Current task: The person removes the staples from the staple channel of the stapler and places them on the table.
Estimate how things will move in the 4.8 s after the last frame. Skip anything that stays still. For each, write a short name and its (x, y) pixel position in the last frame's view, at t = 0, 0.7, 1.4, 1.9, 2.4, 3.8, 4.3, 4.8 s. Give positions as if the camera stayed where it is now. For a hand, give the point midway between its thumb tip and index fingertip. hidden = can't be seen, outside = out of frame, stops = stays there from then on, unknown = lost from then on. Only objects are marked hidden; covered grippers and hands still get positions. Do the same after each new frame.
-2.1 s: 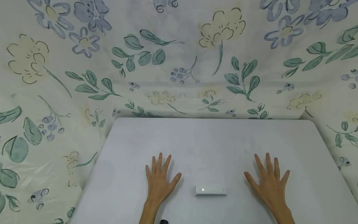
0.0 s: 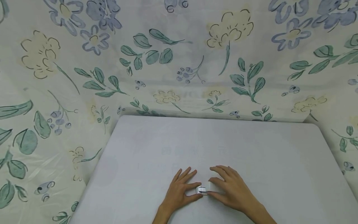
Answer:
white stapler: (209, 189) (219, 190) (221, 191) (214, 192) (211, 194) (211, 195) (211, 195) (218, 192)
strip of metal staples: hidden (205, 189) (205, 189) (205, 189) hidden hidden hidden (219, 170)
right hand: (200, 186) (236, 187) (243, 191) (201, 187) (194, 191) (195, 191) (196, 189) (209, 170)

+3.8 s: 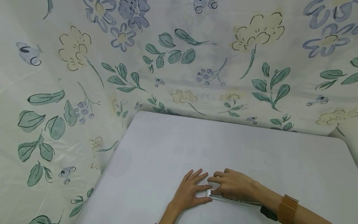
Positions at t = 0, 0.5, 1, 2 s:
white stapler: (223, 198) (223, 199) (230, 197) (232, 198)
strip of metal staples: hidden hidden (233, 175) (290, 201)
right hand: (207, 193) (208, 191) (223, 174) (277, 199)

